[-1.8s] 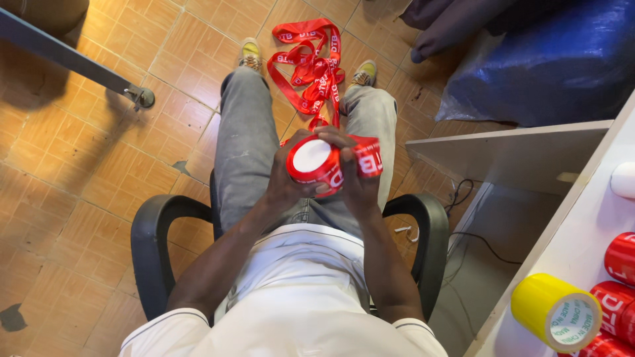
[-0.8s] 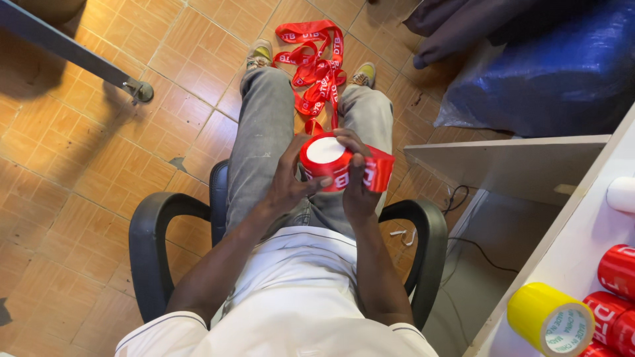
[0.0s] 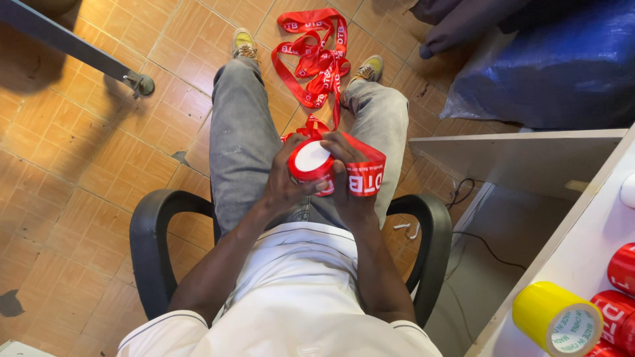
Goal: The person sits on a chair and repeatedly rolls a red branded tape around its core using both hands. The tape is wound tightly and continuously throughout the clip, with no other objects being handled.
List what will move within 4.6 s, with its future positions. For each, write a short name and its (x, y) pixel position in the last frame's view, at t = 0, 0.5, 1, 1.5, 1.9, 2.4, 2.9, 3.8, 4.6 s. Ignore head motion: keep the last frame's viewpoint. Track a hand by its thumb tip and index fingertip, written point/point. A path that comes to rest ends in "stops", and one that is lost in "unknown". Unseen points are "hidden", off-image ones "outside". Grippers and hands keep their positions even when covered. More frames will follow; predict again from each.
red branded ribbon roll: (314, 164) (324, 161) (327, 168) (316, 179) (316, 165) (317, 172) (326, 165) (312, 176) (305, 162)
left hand: (326, 190)/(317, 147) (331, 190)/(327, 151) (329, 192)/(327, 152) (312, 210)/(326, 159) (333, 189)/(323, 146) (325, 193)/(324, 149) (320, 176)/(317, 167) (325, 201)/(318, 151) (325, 181)/(310, 143)
right hand: (338, 162)/(321, 142) (352, 160)/(333, 138) (349, 150)/(332, 134) (342, 156)/(318, 143) (335, 167)/(325, 149) (345, 153)/(325, 141) (362, 151)/(335, 139) (335, 152)/(312, 140) (330, 167)/(314, 145)

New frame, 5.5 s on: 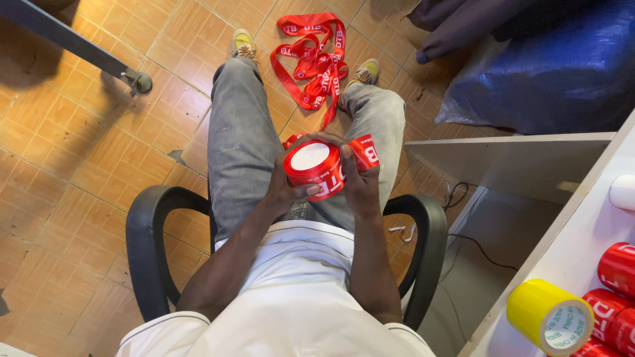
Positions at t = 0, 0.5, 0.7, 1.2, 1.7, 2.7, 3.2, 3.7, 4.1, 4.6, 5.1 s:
red branded ribbon roll: (314, 168) (313, 165) (317, 174) (318, 169) (318, 163) (315, 172) (315, 159) (319, 171) (320, 167) (332, 157) (316, 161)
left hand: (319, 193)/(320, 149) (321, 188)/(321, 144) (313, 202)/(327, 150) (321, 198)/(325, 144) (328, 185)/(328, 145) (307, 199)/(321, 150) (330, 182)/(325, 141) (312, 200)/(326, 151) (330, 190)/(331, 144) (336, 180)/(328, 139) (334, 184)/(321, 139)
right hand: (333, 145)/(319, 133) (343, 155)/(318, 138) (337, 150)/(321, 137) (342, 148)/(324, 135) (353, 154)/(326, 138) (348, 155)/(322, 148) (338, 163)/(325, 146) (353, 151)/(324, 147) (356, 162)/(328, 143) (359, 162)/(344, 143) (343, 168)/(325, 146)

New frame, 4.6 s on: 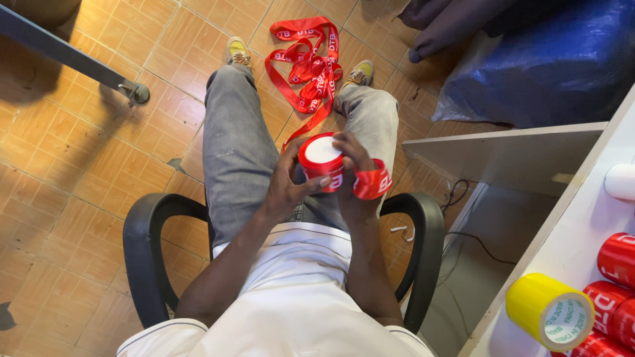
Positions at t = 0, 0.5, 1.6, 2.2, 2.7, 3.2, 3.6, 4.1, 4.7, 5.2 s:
red branded ribbon roll: (322, 159) (306, 163) (313, 159) (317, 156) (324, 156) (321, 165) stops
left hand: (328, 181)/(319, 140) (326, 185)/(312, 141) (330, 177)/(323, 144) (333, 182)/(327, 147) (328, 172)/(329, 140) (329, 179)/(335, 147) (330, 195)/(333, 143) (324, 190)/(323, 147) (325, 191)/(324, 151) (329, 182)/(327, 146)
right hand: (348, 162)/(334, 144) (332, 168)/(314, 148) (331, 159)/(319, 142) (338, 159)/(325, 141) (355, 151)/(335, 138) (356, 151)/(328, 140) (353, 149)/(321, 141) (350, 159)/(322, 144) stops

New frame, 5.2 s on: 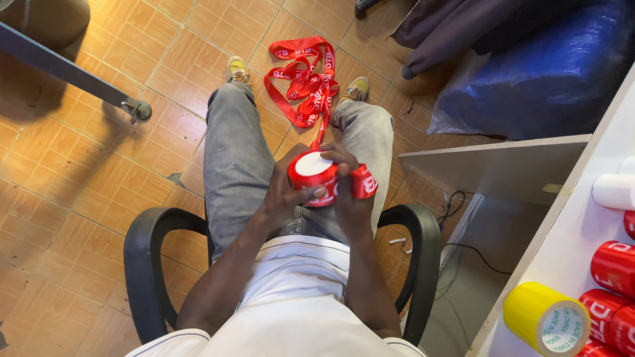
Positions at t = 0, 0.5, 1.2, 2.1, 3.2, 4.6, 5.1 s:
left hand: (326, 194)/(323, 160) (328, 192)/(322, 155) (325, 193)/(312, 151) (316, 200)/(315, 162) (320, 200)/(320, 166) (315, 201)/(316, 157) (323, 189)/(315, 152)
right hand: (345, 170)/(323, 156) (347, 168)/(330, 155) (336, 175)/(317, 159) (345, 169)/(321, 156) (342, 176)/(322, 162) (336, 173)/(317, 157) (330, 173)/(317, 154)

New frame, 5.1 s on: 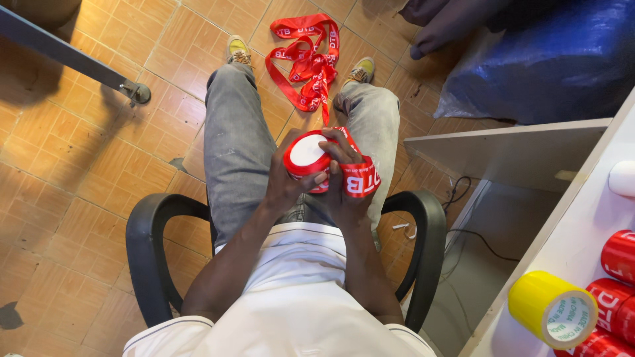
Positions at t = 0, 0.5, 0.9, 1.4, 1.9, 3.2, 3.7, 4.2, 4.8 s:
red branded ribbon roll: (309, 158) (316, 154) (318, 166) (316, 166) (309, 150) (311, 157) (310, 148) (321, 150) (323, 150)
left hand: (327, 177)/(319, 138) (329, 173)/(324, 139) (323, 192)/(326, 140) (315, 199)/(322, 141) (323, 178)/(319, 129) (323, 177)/(318, 137) (329, 170)/(318, 125) (331, 172)/(321, 132) (329, 172)/(322, 131)
right hand: (334, 161)/(321, 141) (342, 153)/(326, 137) (350, 143)/(330, 127) (354, 148)/(321, 138) (340, 149)/(318, 130) (346, 143)/(316, 134) (338, 147)/(321, 129) (352, 146)/(334, 128) (356, 148)/(335, 133)

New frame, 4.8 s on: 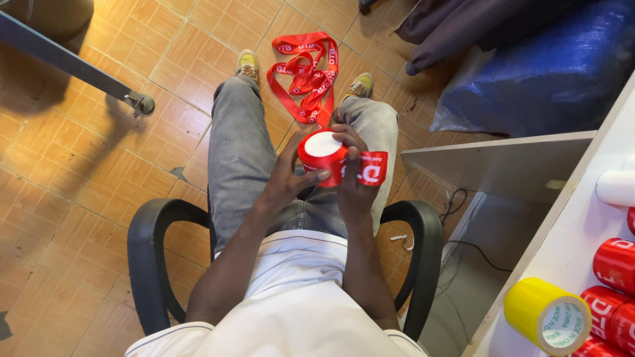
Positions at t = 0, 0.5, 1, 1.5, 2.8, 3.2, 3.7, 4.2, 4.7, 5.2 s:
red branded ribbon roll: (323, 155) (309, 162) (310, 164) (306, 160) (308, 171) (309, 161) (312, 154) (316, 153) (309, 160) (307, 165)
left hand: (329, 176)/(322, 137) (317, 182)/(316, 141) (314, 186)/(323, 145) (328, 178)/(311, 140) (308, 192)/(321, 150) (319, 182)/(318, 139) (326, 174)/(317, 134) (325, 167)/(319, 134) (321, 171)/(322, 142) (310, 179)/(320, 147)
right hand: (355, 153)/(335, 139) (340, 144)/(320, 132) (345, 155)/(321, 142) (335, 166)/(314, 145) (341, 149)/(316, 138) (342, 152)/(317, 138) (336, 153)/(323, 137) (345, 148)/(326, 134) (343, 147)/(318, 138) (341, 147)/(309, 140)

